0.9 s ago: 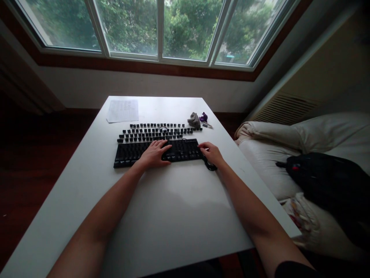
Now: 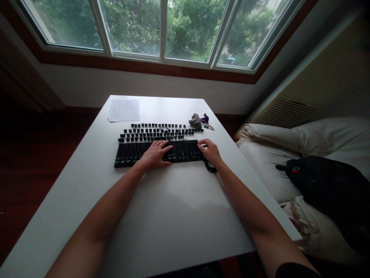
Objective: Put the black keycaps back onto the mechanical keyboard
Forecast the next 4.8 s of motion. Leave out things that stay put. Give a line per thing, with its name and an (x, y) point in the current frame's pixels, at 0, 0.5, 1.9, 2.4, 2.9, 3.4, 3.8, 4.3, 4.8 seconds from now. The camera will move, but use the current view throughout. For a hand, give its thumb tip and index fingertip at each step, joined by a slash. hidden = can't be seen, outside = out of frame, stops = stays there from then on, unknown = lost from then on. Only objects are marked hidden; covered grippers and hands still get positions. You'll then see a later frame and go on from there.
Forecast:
black keycap: (183, 137) (183, 136) (192, 148) (192, 148) (194, 147) (194, 148) (195, 148) hidden hidden
right hand: (200, 145)/(198, 145) (183, 137)/(183, 136) (195, 152)/(191, 149) (196, 151)/(192, 150) (197, 150)/(194, 148) (196, 151)/(194, 150) (197, 151)/(194, 149) (192, 160)/(195, 147) (193, 153)/(193, 149)

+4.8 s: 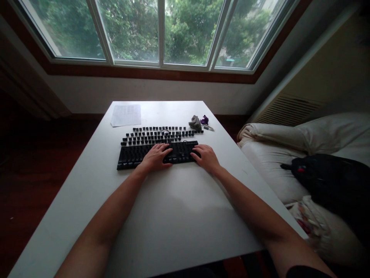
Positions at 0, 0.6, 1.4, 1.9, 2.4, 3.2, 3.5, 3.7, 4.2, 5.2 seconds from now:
black keycap: (179, 139) (180, 138) (191, 142) (191, 148) (192, 149) (193, 145) hidden hidden hidden hidden
right hand: (192, 154)/(192, 150) (179, 138)/(180, 137) (192, 143)/(190, 142) (193, 149)/(191, 149) (194, 151)/(191, 149) (195, 151)/(191, 143) (184, 161)/(186, 147) (183, 160)/(186, 147) (185, 163)/(184, 150) (177, 138)/(177, 138)

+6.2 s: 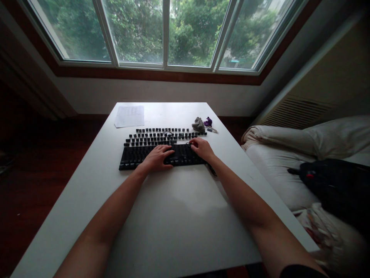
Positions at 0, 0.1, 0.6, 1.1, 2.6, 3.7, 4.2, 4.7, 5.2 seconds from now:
black keycap: hidden hidden hidden hidden hidden (173, 139) (177, 138) (174, 150) (173, 152)
left hand: (172, 167)/(176, 152) (172, 166)/(175, 152) (172, 166)/(176, 152) (173, 166)/(176, 152) (173, 162)/(175, 154) (171, 161)/(171, 157) (169, 152)/(167, 154) (167, 149)/(167, 150) (169, 154)/(171, 152)
right hand: (192, 146)/(190, 144) (194, 148)/(191, 146) (194, 153)/(191, 152) (193, 153)/(191, 155) (177, 143)/(179, 145) (173, 139)/(175, 140) (177, 139)/(176, 137) (176, 152)/(173, 151) (176, 154)/(174, 152)

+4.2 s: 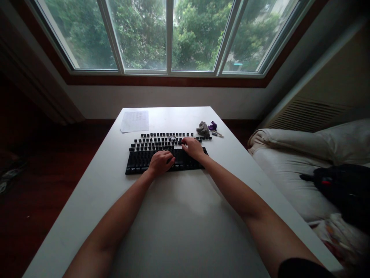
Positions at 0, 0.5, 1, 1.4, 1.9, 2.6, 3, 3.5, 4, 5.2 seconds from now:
black keycap: (183, 144) (180, 156) (179, 158) (179, 158) (180, 158) (181, 159) (182, 159) hidden hidden hidden
left hand: (175, 159)/(173, 161) (173, 156)/(173, 156) (175, 160)/(177, 159) (175, 161)/(177, 159) (177, 163)/(179, 161) (180, 163)/(181, 163) (179, 162)/(178, 163) (171, 154)/(170, 157) stops
right hand: (183, 145)/(182, 143) (182, 159)/(179, 157) (182, 160)/(180, 158) (182, 161)/(180, 159) (183, 160)/(180, 159) (183, 159)/(186, 160) (183, 158)/(186, 159) (182, 161)/(182, 161) (181, 162)/(181, 162) (173, 147)/(174, 145)

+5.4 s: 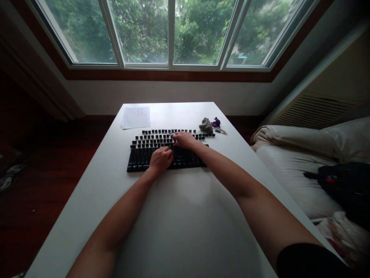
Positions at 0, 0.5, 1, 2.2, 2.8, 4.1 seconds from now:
black keycap: (173, 139) (174, 140) (176, 152) (175, 154) stops
right hand: (176, 145)/(175, 142) (177, 143)/(175, 141) (178, 155)/(176, 153) (177, 159)/(174, 156) (178, 155)/(176, 153) (176, 158)/(175, 156)

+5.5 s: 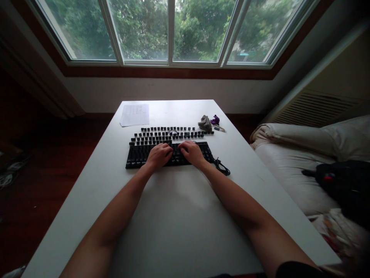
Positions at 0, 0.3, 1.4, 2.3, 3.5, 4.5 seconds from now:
left hand: (172, 153)/(173, 153) (175, 157)/(176, 158) (176, 156)/(175, 157) (177, 155)/(177, 156) (173, 144)/(175, 143) (176, 140)/(177, 139)
right hand: (182, 149)/(178, 148) (182, 150)/(179, 150) (181, 150)/(178, 150) (181, 151)/(179, 151) (186, 157)/(183, 158) (186, 160)/(184, 162)

